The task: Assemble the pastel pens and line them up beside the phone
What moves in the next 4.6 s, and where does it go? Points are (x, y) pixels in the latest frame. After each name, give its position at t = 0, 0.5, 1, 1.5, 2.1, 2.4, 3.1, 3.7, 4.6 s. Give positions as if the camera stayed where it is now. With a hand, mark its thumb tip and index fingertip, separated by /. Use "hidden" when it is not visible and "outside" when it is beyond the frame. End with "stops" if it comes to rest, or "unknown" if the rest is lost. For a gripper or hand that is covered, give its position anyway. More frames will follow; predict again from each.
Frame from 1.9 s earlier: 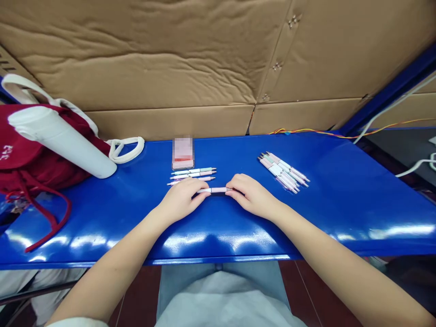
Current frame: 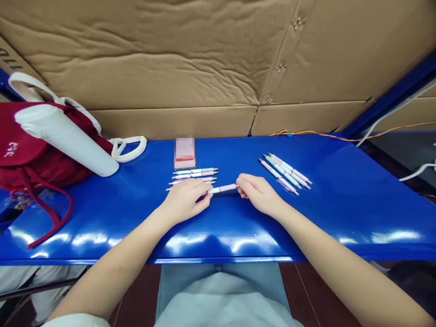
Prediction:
pastel pink pen: (222, 189) (211, 196) (210, 198) (210, 195) (209, 194) (209, 194) (202, 190) stops
small metal pen tip: hidden hidden hidden hidden hidden hidden (242, 184) (226, 196) (232, 201)
left hand: (209, 193)/(213, 189) (214, 199)/(215, 196) (213, 199)/(215, 199) (213, 197)/(215, 195) (211, 197)/(214, 196) (212, 197)/(214, 196) (205, 192)/(206, 188) (219, 202)/(217, 192) (220, 206)/(217, 202)
right hand: (237, 179)/(240, 193) (227, 194)/(229, 200) (224, 195)/(228, 200) (228, 196)/(227, 196) (228, 194)/(226, 195) (228, 194)/(225, 196) (242, 185)/(238, 185) (226, 199)/(222, 199) (230, 202)/(225, 195)

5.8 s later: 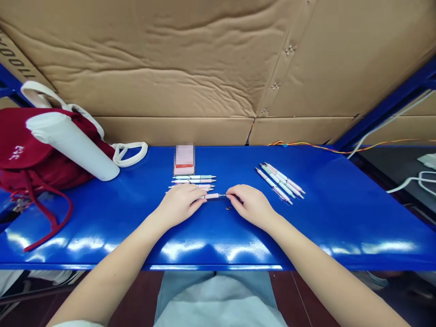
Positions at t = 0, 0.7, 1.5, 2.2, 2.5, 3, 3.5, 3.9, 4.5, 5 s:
pastel pink pen: (204, 197) (202, 194) (205, 200) (208, 201) (207, 200) (207, 199) (207, 201) (207, 200) (197, 196) (193, 197)
pastel pink pen: (275, 188) (275, 188) (275, 188) (275, 188) (275, 188) (275, 188) (275, 188) (275, 188) (275, 188) (258, 187)
small metal pen tip: (228, 209) (227, 203) (225, 197) (226, 200) (226, 199) (225, 198) (226, 199) (226, 198) (216, 196) (212, 195)
right hand: (230, 195)/(226, 197) (228, 208)/(225, 203) (228, 199)/(223, 197) (227, 198)/(224, 197) (225, 202)/(224, 199) (225, 198)/(224, 204) (224, 202)/(224, 201) (224, 202)/(221, 199) (238, 186)/(239, 180) (251, 182)/(255, 185)

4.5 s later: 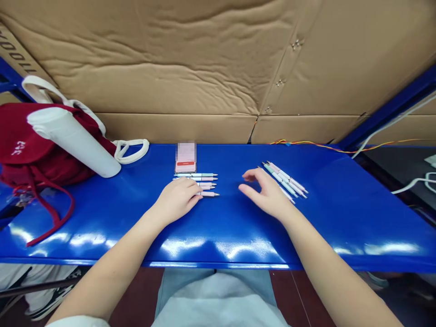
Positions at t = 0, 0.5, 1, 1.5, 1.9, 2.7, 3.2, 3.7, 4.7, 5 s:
pastel pink pen: (199, 193) (195, 195) (172, 195) stops
pastel pink pen: (281, 190) (260, 186) (213, 202) (213, 196) (211, 200) stops
left hand: (202, 195)/(202, 193) (205, 195)/(202, 192) (214, 204)/(215, 202) (218, 198)/(218, 195) (217, 202)/(215, 202) (216, 204)/(216, 202) (216, 204)/(211, 205) stops
right hand: (241, 185)/(242, 179) (253, 180)/(257, 183) (225, 195)/(229, 204) (231, 195)/(232, 207) (227, 201)/(228, 204) (227, 200)/(229, 206) (227, 198)/(230, 208) (227, 201)/(229, 203) stops

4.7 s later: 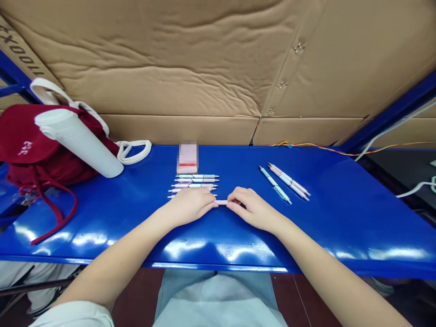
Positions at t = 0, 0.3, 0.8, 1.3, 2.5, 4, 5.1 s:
left hand: (217, 204)/(213, 206) (218, 205)/(214, 207) (217, 203)/(214, 207) (218, 205)/(214, 205) (222, 209)/(221, 209) (212, 198)/(213, 192) (213, 198)/(213, 194)
right hand: (228, 203)/(229, 207) (229, 201)/(229, 207) (229, 201)/(229, 206) (231, 203)/(231, 206) (225, 211)/(225, 213) (239, 193)/(235, 195) (237, 196)/(232, 199)

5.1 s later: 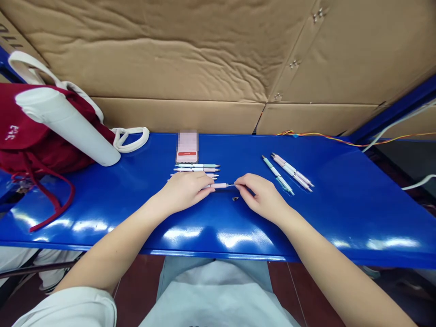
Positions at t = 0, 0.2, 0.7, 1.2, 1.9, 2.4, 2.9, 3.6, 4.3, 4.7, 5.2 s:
small metal pen tip: (236, 199) (236, 199) (236, 199) (235, 189) (229, 192) (230, 191) (230, 190) (231, 189) (231, 190) (230, 190) (228, 193)
right hand: (239, 186)/(234, 189) (236, 187)/(231, 190) (235, 205)/(230, 190) (238, 191)/(235, 191) (233, 193)/(231, 195) (231, 194)/(230, 194) (231, 189)/(230, 196) (229, 192)/(228, 191) (228, 192)/(228, 192) (230, 191)/(229, 194) (229, 193)/(231, 198)

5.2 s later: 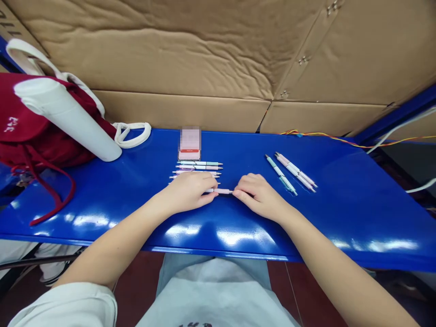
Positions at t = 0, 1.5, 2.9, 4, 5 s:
mint green pen: (281, 174) (222, 186) (215, 183) (211, 179) (209, 192)
left hand: (216, 192)/(216, 190) (220, 187)/(219, 184) (217, 185)/(217, 183) (213, 181)/(214, 177) (223, 193)/(218, 186)
right hand: (233, 192)/(235, 196) (236, 182)/(241, 196) (232, 187)/(231, 183) (241, 182)/(242, 182) (235, 186)/(234, 187)

